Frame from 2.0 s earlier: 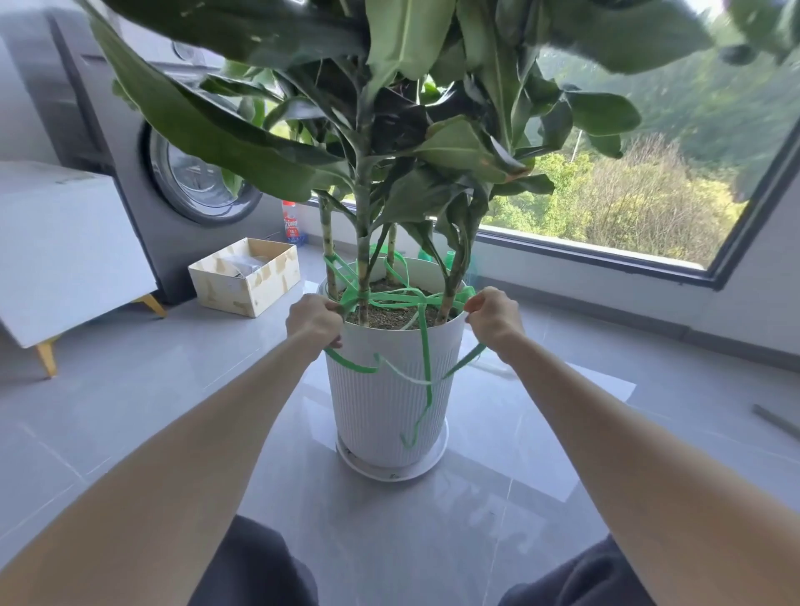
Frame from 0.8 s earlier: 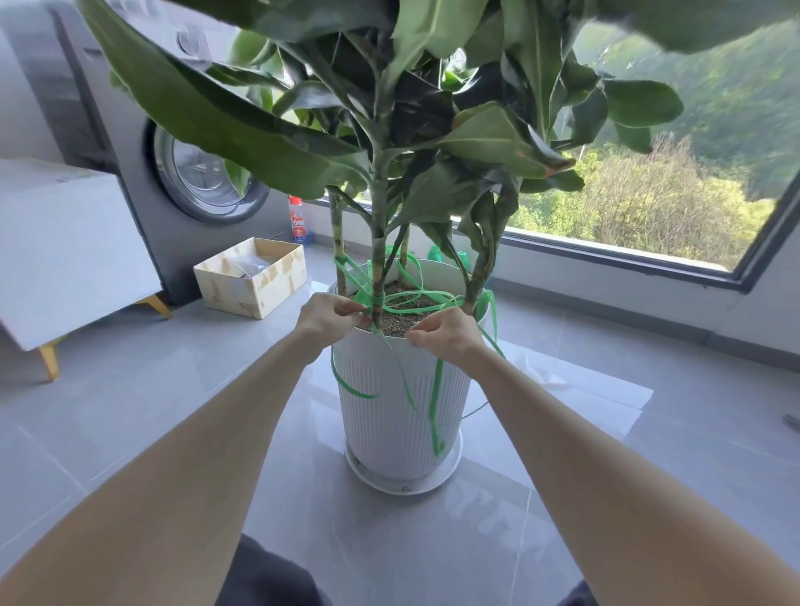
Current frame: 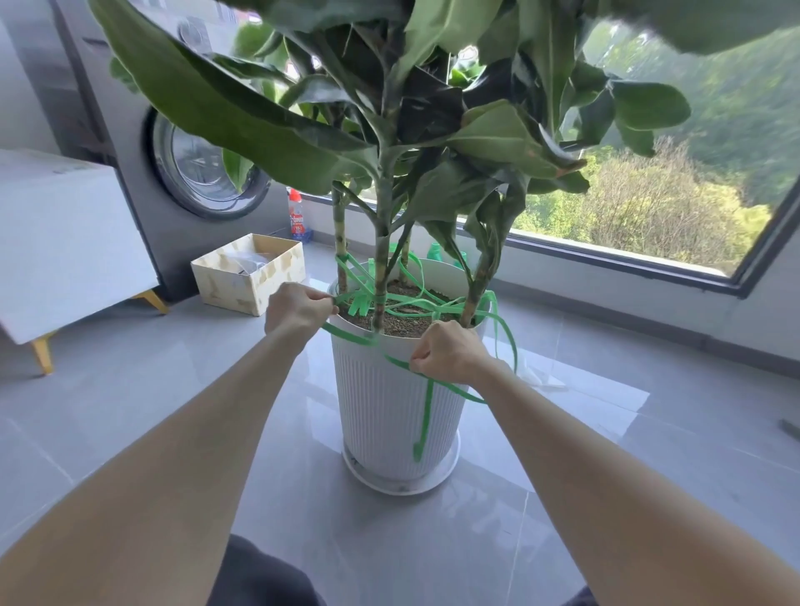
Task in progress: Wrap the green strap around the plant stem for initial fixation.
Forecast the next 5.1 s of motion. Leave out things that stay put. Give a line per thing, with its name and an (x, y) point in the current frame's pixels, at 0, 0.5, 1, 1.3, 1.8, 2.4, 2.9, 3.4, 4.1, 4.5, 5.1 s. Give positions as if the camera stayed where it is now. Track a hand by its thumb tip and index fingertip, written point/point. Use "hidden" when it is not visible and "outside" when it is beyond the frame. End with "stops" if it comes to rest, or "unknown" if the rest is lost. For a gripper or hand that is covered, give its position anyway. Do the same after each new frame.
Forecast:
green plastic strap: (402, 304) (406, 312) (410, 308) (410, 307) (403, 303) (401, 305) (397, 308) (398, 306) (392, 311) (388, 312) (381, 301)
left hand: (329, 300)/(333, 301) (326, 298)/(334, 302) (332, 316)/(339, 313) (351, 317)/(355, 315) (360, 309)/(367, 300) (354, 310)/(353, 312) (344, 313)/(345, 310) (357, 316)/(354, 320) (375, 306)/(366, 323) (369, 301)/(369, 316) (365, 310)/(363, 295)
right hand: (415, 359)/(408, 364) (474, 413)/(476, 417) (489, 400)/(488, 395) (466, 332)/(463, 337) (447, 304)/(430, 278) (464, 317)/(456, 320) (433, 328)/(419, 315) (445, 324)/(435, 339) (403, 317)/(404, 312) (397, 315)/(400, 313) (384, 303)/(387, 303)

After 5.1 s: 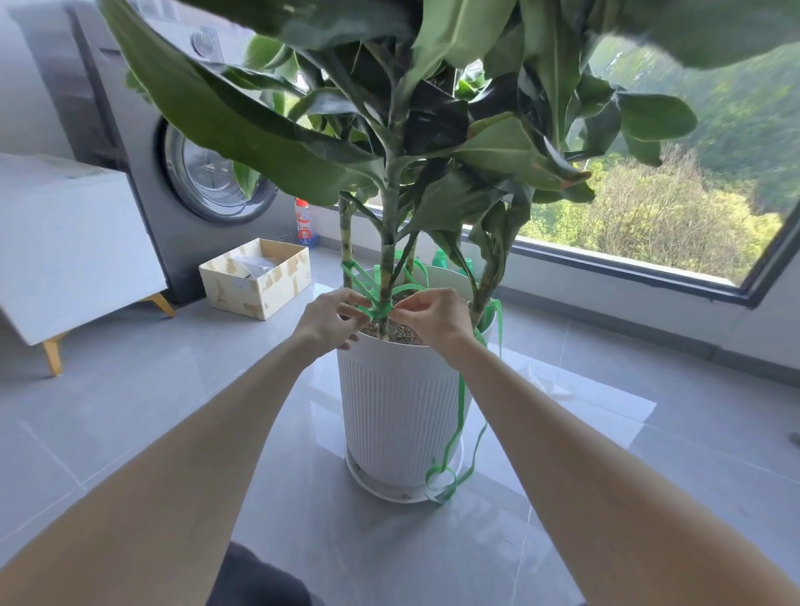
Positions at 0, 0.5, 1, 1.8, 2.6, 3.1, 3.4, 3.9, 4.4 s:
left hand: (370, 317)/(368, 302) (379, 313)/(371, 308) (381, 310)/(370, 309) (378, 310)/(361, 303) (380, 317)/(373, 311) (381, 315)/(373, 308) (383, 318)/(377, 308) (384, 310)/(379, 306) (385, 310)/(378, 305)
right hand: (389, 311)/(392, 311) (386, 309)/(389, 308) (385, 307)/(393, 303) (388, 302)/(399, 299) (426, 299)/(409, 270) (429, 297)/(424, 318) (450, 317)/(446, 321) (416, 321)/(391, 292) (400, 302)/(400, 304)

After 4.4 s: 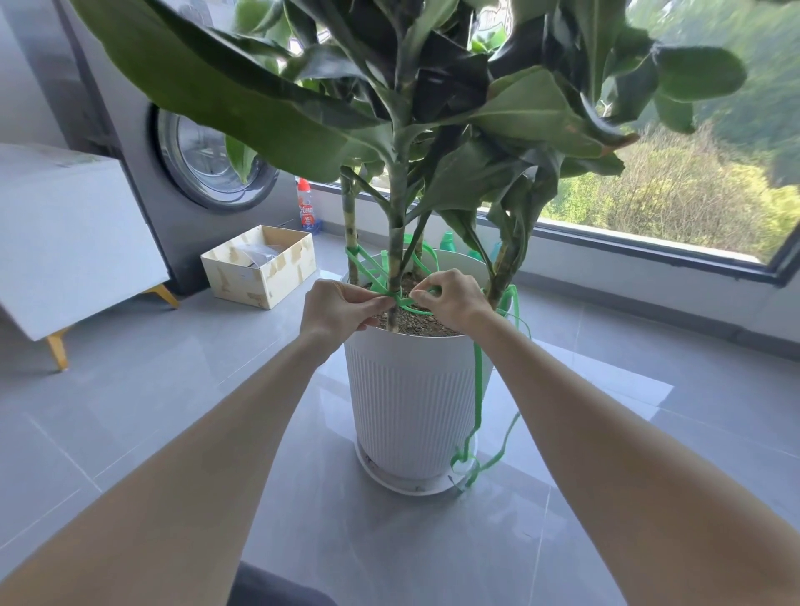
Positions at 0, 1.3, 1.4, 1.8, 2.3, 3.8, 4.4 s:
green plastic strap: (401, 301) (409, 306) (408, 303) (408, 304) (404, 304) (428, 314) (427, 315)
left hand: (395, 300)/(387, 294) (397, 292)/(381, 288) (398, 292)/(375, 272) (398, 293)/(393, 276) (400, 292)/(394, 280) (394, 298)/(389, 319) (396, 320)/(389, 326)
right hand: (410, 290)/(410, 293) (428, 315)/(427, 322) (428, 315)/(425, 321) (432, 308)/(423, 315) (423, 315)/(429, 324) (400, 368)/(407, 383) (396, 380)/(401, 394)

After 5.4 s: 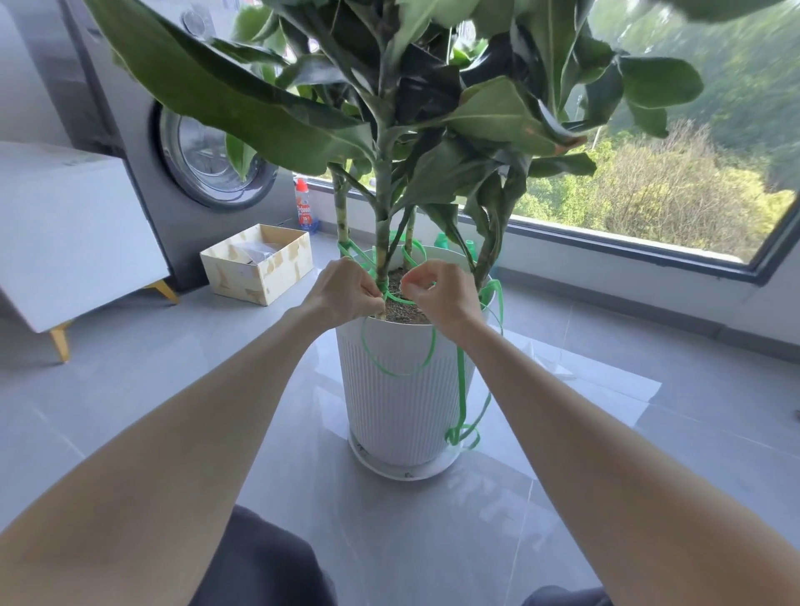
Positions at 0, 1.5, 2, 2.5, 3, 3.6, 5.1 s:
green plastic strap: (392, 296) (382, 294) (378, 292) (379, 289) (381, 291) (397, 295) (414, 299)
left hand: (378, 308)/(381, 307) (364, 299)/(364, 311) (355, 289)/(351, 303) (368, 287)/(369, 282) (378, 286)/(370, 278) (378, 289)/(370, 283) (365, 301)/(368, 289)
right hand: (403, 283)/(401, 282) (393, 275)/(391, 279) (393, 277)/(389, 277) (392, 275)/(390, 278) (392, 280)/(390, 281) (437, 330)/(426, 325) (444, 330)/(469, 348)

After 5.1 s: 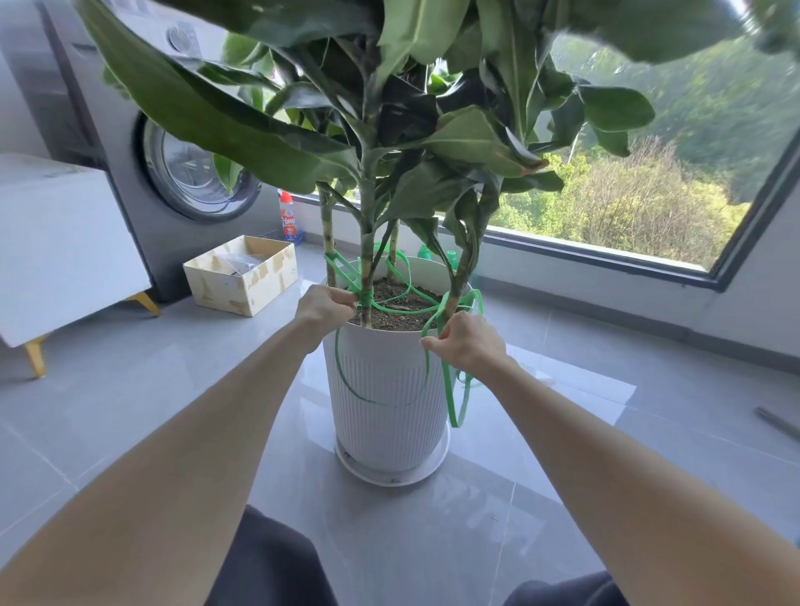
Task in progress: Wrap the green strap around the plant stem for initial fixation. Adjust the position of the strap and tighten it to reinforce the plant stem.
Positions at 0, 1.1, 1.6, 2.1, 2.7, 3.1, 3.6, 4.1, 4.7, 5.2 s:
green plastic strap: (398, 307) (412, 303) (418, 298) (426, 302) (432, 310) (432, 312) (420, 304) (414, 301) stops
left hand: (352, 310)/(354, 298) (351, 311)/(355, 295) (386, 316)/(383, 329) (437, 331)/(432, 334) (445, 337)/(442, 333) (440, 335)/(433, 331) (428, 324)/(420, 335) (394, 343)/(401, 320) (399, 328)/(407, 321) (388, 340)/(402, 325)
right hand: (427, 336)/(450, 353) (435, 396)/(434, 396) (450, 348)/(441, 353) (460, 345)/(450, 352) (458, 349)/(450, 357) (458, 349)/(456, 356) (450, 402)/(450, 413) (455, 406)/(448, 419) (468, 329)/(457, 302) (430, 343)/(432, 339)

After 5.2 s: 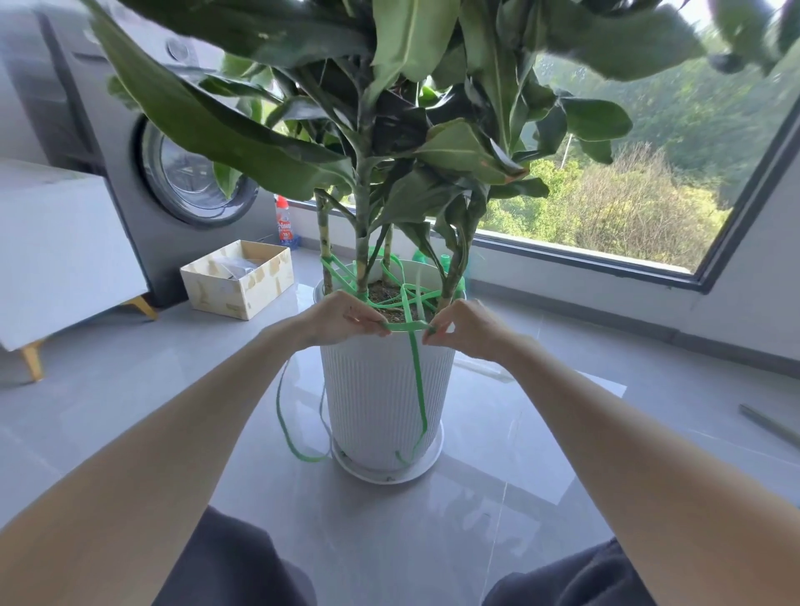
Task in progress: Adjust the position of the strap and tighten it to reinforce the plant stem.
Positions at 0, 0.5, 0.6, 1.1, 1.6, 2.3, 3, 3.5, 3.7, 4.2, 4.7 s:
green plastic strap: (402, 304) (397, 303) (396, 303) (384, 303) (372, 302) (381, 301) (376, 301) stops
left hand: (382, 338)/(395, 324) (356, 364)/(362, 360) (353, 366)/(361, 359) (350, 314)/(332, 305) (348, 292)/(348, 292) (356, 295)/(356, 298) (350, 296)/(345, 296) (351, 291)/(348, 293) (353, 294)/(349, 294) (356, 294)/(353, 293) (360, 295)/(354, 292)
right hand: (423, 341)/(424, 338) (410, 402)/(419, 408) (414, 401)/(415, 411) (418, 329)/(410, 333) (406, 301)/(396, 305) (425, 311)/(438, 329) (409, 283)/(407, 288) (407, 260)/(401, 254) (399, 286)/(407, 267) (398, 281)/(391, 276) (395, 286)/(388, 285)

